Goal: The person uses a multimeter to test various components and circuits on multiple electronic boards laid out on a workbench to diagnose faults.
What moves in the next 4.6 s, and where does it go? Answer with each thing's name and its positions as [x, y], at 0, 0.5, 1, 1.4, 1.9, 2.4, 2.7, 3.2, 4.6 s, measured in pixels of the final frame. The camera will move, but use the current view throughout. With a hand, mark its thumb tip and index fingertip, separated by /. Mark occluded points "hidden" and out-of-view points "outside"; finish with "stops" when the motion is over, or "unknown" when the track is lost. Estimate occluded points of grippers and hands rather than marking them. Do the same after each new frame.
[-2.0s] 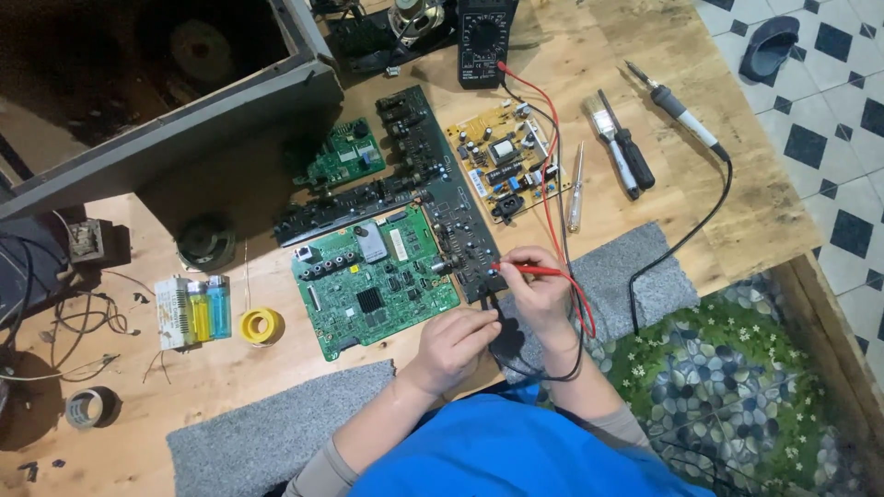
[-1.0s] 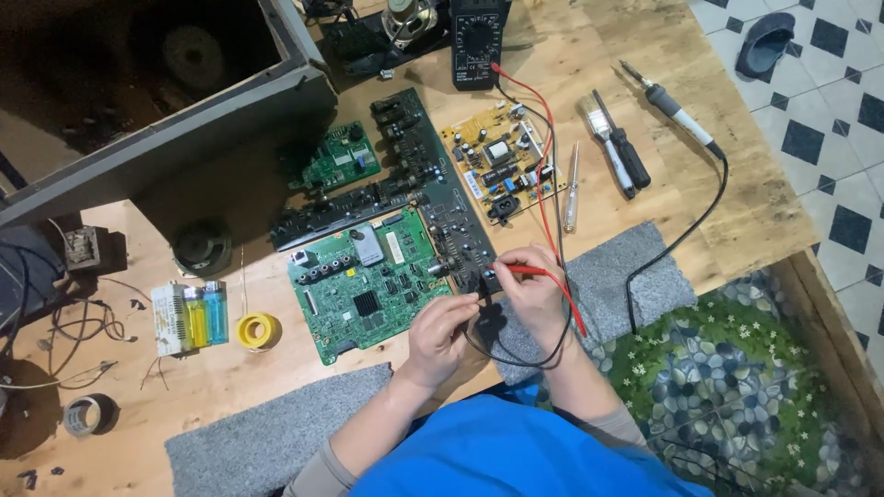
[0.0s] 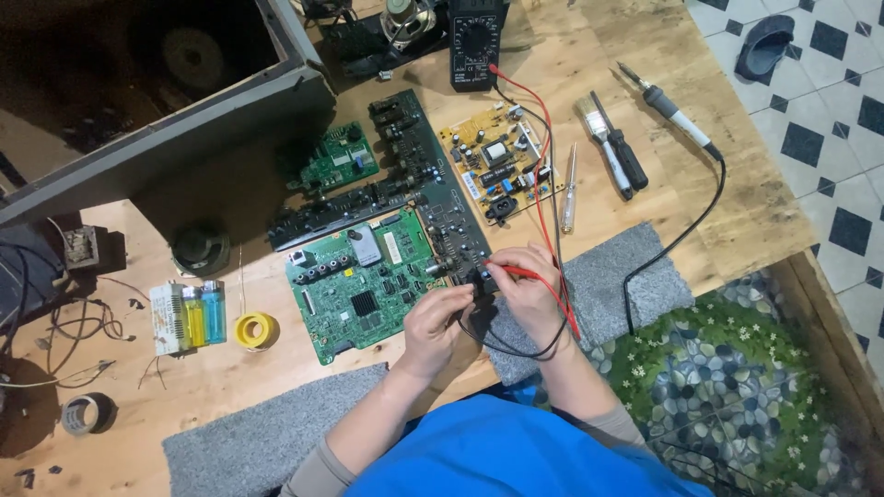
red multimeter probe: [512, 269] [508, 270] [513, 272] [504, 258] [505, 223] stops
black multimeter probe: [477, 286] [476, 286] [478, 283] [460, 269] [446, 257] [445, 266] [438, 264] [441, 264] [502, 215]
left hand: [475, 303]/[473, 299] [477, 305]/[476, 301] [476, 302]/[475, 298] [472, 266]/[471, 258] [455, 255]/[453, 246] [465, 262]/[459, 252] [457, 257]/[452, 249] [459, 257]/[453, 248] [548, 341]/[543, 339]
right hand: [485, 262]/[490, 263] [480, 266]/[485, 267] [485, 266]/[487, 266] [486, 256]/[485, 248] [491, 221]/[491, 214] [491, 223]/[491, 214] [491, 223]/[492, 212] [488, 226]/[491, 212] [490, 219]/[488, 212]

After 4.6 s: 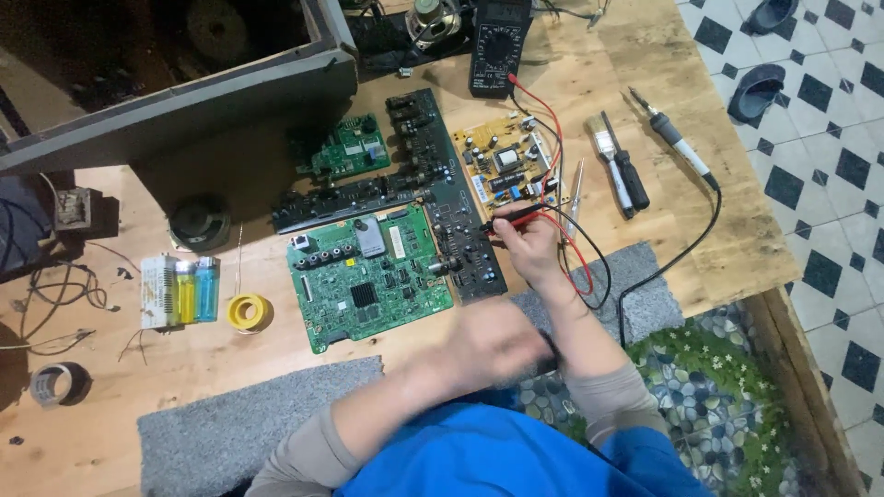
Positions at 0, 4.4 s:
red multimeter probe: [511, 226] [484, 196]
black multimeter probe: [508, 218] [480, 190]
left hand: [547, 343]/[542, 341] [563, 493]/[557, 482]
right hand: [496, 221]/[494, 215] [459, 207]/[463, 208]

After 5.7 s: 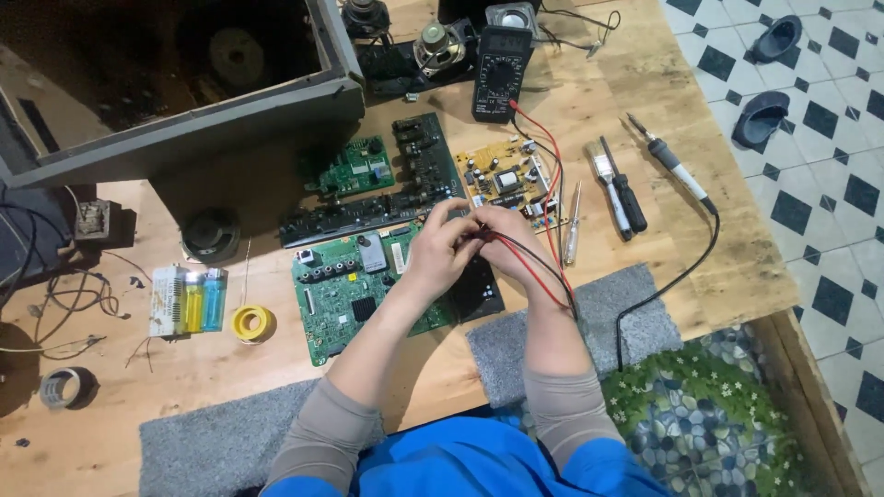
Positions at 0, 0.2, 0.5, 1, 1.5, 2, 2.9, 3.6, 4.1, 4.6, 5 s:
red multimeter probe: [482, 232] [493, 221] [497, 215] [494, 216] [493, 216] [477, 198] [473, 195] [513, 178] [507, 158] stops
black multimeter probe: [472, 233] [460, 221] [453, 214] [457, 220] [460, 224] [436, 213] [436, 218] [453, 191] [455, 149] [467, 123] [470, 126]
left hand: [478, 239]/[479, 225] [467, 229]/[465, 221] [458, 224]/[459, 218] [460, 228]/[460, 218] [455, 224]/[455, 209] [440, 210]/[438, 202] [445, 213]/[442, 203] [455, 194]/[456, 183] [460, 156]/[460, 142] [471, 130]/[473, 117] [473, 132]/[476, 121]
right hand: [472, 243]/[467, 234] [475, 236]/[471, 225] [479, 224]/[478, 218] [479, 225]/[478, 221] [478, 226]/[478, 218] [486, 203]/[481, 196] [479, 204]/[475, 194] [526, 184]/[521, 176] [522, 142]/[514, 150] [503, 145]/[504, 145] [504, 147]/[505, 150]

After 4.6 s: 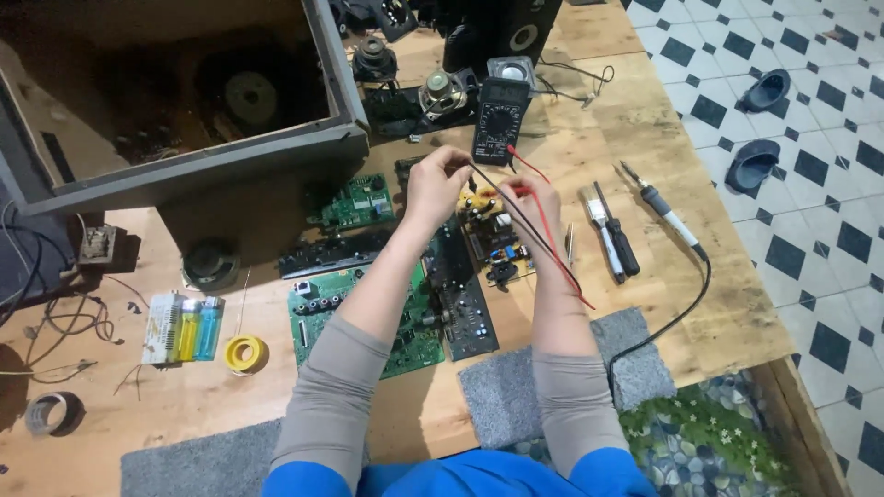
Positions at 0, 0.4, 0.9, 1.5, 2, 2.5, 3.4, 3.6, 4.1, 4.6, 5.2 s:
black multimeter probe: [466, 164] [469, 168] [462, 170] [469, 174] [472, 170] [473, 174] [476, 175] [477, 176] [479, 175] [482, 177] [487, 175]
left hand: [469, 171]/[472, 159] [472, 173]/[475, 163] [466, 173]/[466, 164] [475, 180]/[474, 170] [477, 174]/[475, 164] [480, 177]/[479, 171] [486, 180]/[484, 175] [485, 181]/[483, 175] [487, 180]/[483, 175] [491, 182]/[488, 176] [492, 181]/[491, 172]
right hand: [500, 187]/[501, 186] [501, 188]/[502, 191] [498, 187]/[496, 188] [508, 185]/[506, 187] [515, 182]/[512, 186] [508, 183]/[505, 184] [517, 184]/[511, 185] stops

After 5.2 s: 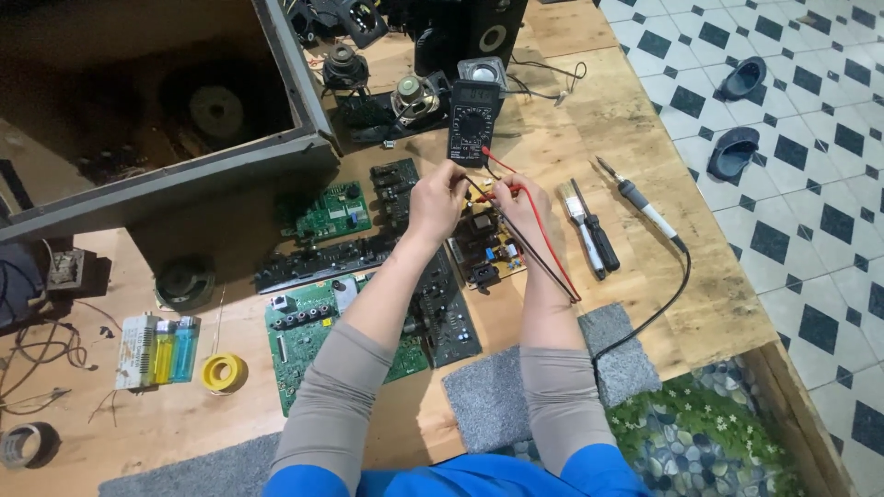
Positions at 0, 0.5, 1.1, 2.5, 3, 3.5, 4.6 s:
red multimeter probe: [496, 195] [497, 193] [508, 192] [510, 187] [515, 188] [524, 184] [513, 188]
black multimeter probe: [461, 177] [461, 177] [473, 177] [472, 171] [479, 170] [485, 164] [483, 177]
left hand: [468, 183]/[465, 174] [465, 181]/[469, 170] [471, 178]/[478, 167] [475, 171]/[477, 163] [479, 173]/[486, 161] [492, 172]/[492, 162] [486, 180]/[486, 171]
right hand: [494, 186]/[492, 189] [497, 184]/[494, 188] [501, 185]/[497, 187] [506, 182]/[505, 181] [511, 185]/[509, 184] [517, 179]/[515, 179] [509, 188]/[507, 185]

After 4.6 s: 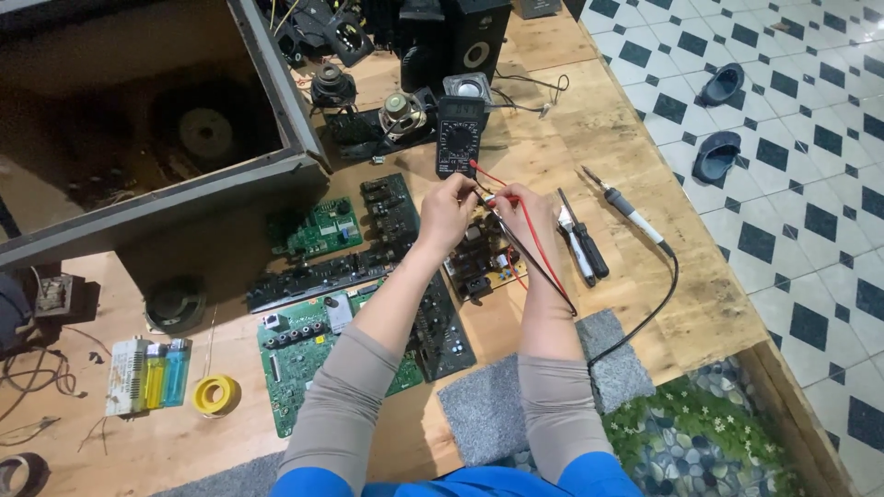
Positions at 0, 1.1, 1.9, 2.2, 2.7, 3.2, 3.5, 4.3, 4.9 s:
red multimeter probe: [503, 200] [509, 201] [527, 204] [520, 204] [527, 204] [529, 206] [528, 206] [533, 218] [510, 212]
black multimeter probe: [472, 191] [474, 191] [482, 189] [483, 184] [505, 178] [513, 186] [506, 185] [509, 202] [488, 200]
left hand: [475, 193]/[475, 184] [478, 195]/[476, 190] [489, 194]/[489, 184] [489, 188]/[492, 178] [508, 182]/[514, 172] [516, 190]/[519, 183] [512, 190]/[510, 184] [517, 207]/[517, 197] [495, 204]/[493, 199]
right hand: [499, 200]/[496, 198] [506, 201]/[504, 197] [522, 199]/[521, 199] [508, 202]/[509, 204] [517, 205]/[518, 204] [521, 204]/[521, 202] [522, 205]/[520, 204] [526, 208]/[527, 217] [501, 222]/[499, 214]

